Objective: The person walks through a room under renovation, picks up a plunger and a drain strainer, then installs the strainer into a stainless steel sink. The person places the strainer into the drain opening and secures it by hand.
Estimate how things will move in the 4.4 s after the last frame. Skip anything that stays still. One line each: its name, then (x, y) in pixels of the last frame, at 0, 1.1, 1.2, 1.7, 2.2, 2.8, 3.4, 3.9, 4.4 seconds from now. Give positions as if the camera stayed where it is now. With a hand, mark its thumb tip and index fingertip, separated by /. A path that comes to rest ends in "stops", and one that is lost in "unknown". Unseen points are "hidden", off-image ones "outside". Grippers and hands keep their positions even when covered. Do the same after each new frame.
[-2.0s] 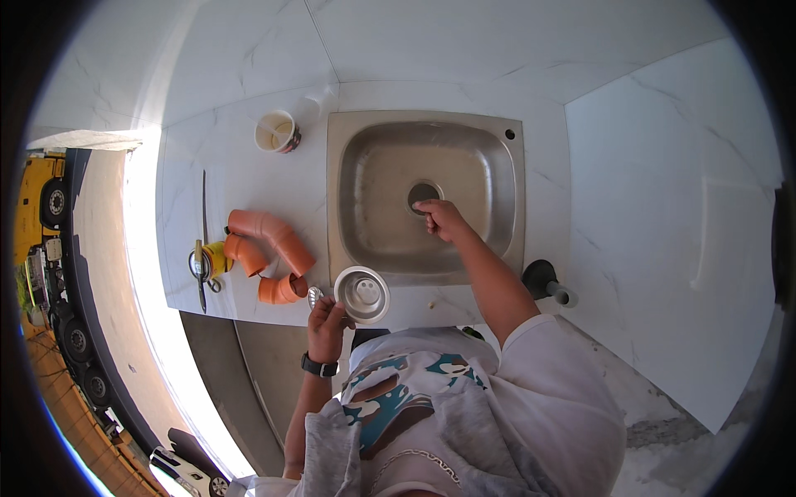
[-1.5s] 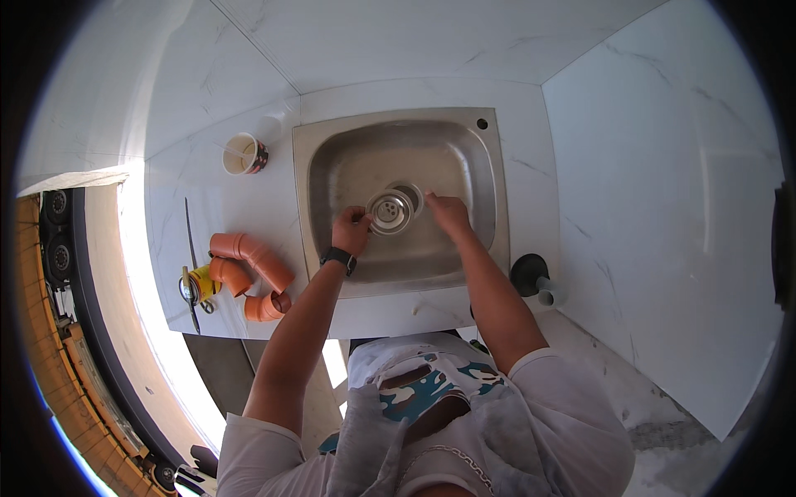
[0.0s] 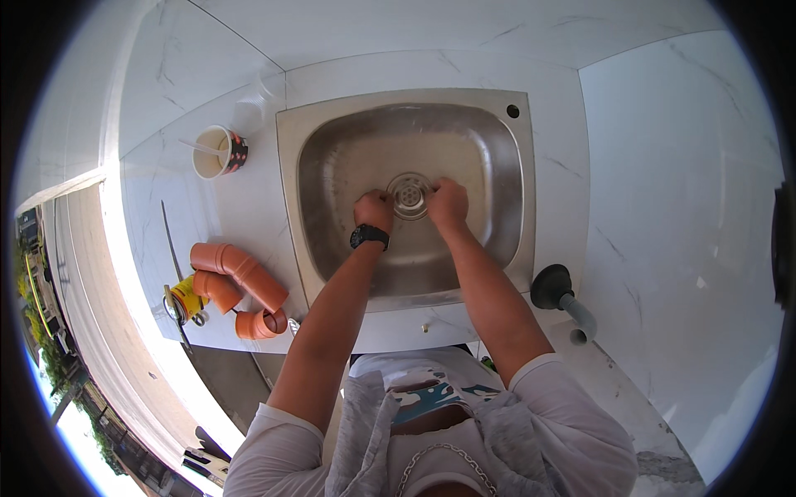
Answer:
round stainless steel drain strainer cup: (409, 195) (410, 194) (409, 194) (409, 193) (407, 194) (409, 194) (409, 193) (408, 189) (403, 175)
left hand: (389, 196)/(387, 197) (392, 195)/(384, 193) (391, 195)/(384, 193) (394, 195)/(382, 194) (395, 196)/(382, 193) (394, 197)/(383, 193) (407, 203)/(413, 186) (403, 207)/(412, 179) (401, 198)/(397, 189)
right hand: (432, 192)/(433, 190) (430, 187)/(433, 187) (430, 187)/(433, 186) (431, 201)/(435, 201) (426, 208)/(426, 212) (425, 203)/(430, 211) (422, 205)/(428, 209) (415, 205)/(420, 213) (461, 353)/(466, 353)

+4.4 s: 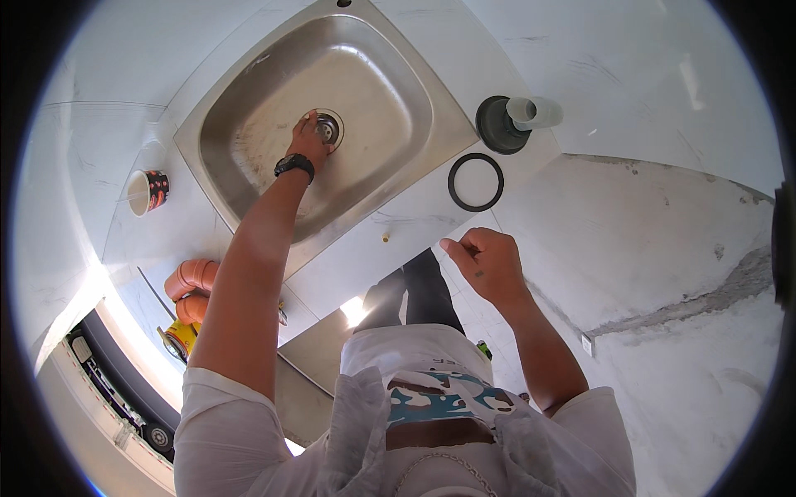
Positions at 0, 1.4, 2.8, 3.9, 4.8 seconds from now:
black drain housing with gray pipe: (509, 122) (494, 123) (560, 283) (284, 409) (324, 409)
small brass screw: (387, 235) hidden hidden (347, 126) hidden
left hand: (329, 147)/(324, 144) (379, 322)/(367, 300) (554, 354)/(530, 211) (321, 406)/(270, 399) (357, 408)/(316, 409)
right hand: (444, 248)/(451, 247) (500, 110)/(503, 130) (534, 282)/(537, 258) (353, 125)/(349, 120) (342, 126)/(334, 123)

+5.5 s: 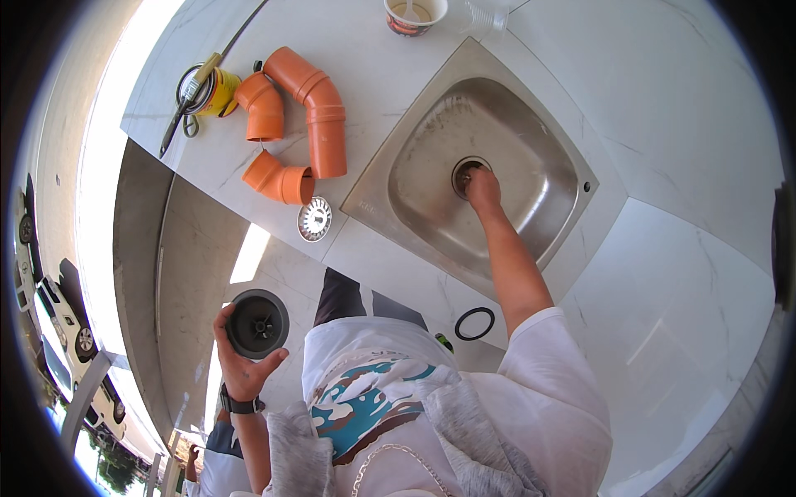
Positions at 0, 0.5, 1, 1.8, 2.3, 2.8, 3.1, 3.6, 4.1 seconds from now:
black drain housing with gray pipe: (256, 323) (270, 312) (337, 305) (282, 341) (366, 407) (364, 414) (369, 396) (354, 326) (319, 258)
black rubber gasket ring: (474, 323) (474, 323) (470, 319) (505, 348) (374, 429) (366, 422) (370, 401) (355, 327) hidden
left hand: (286, 352)/(233, 304) (299, 346)/(245, 287) (346, 355)/(320, 256) (300, 379)/(261, 301) (360, 418)/(358, 391) (358, 430)/(362, 398) (364, 415)/(358, 370) (335, 321)/(336, 312) (322, 268)/(320, 254)
right hand: (473, 179)/(469, 176) (494, 222)/(497, 219) (482, 318)/(487, 316) (492, 328)/(489, 329) (401, 409)/(406, 403) (397, 403)/(394, 389) (400, 383)/(397, 373) (373, 321)/(373, 317) (471, 235)/(470, 229)

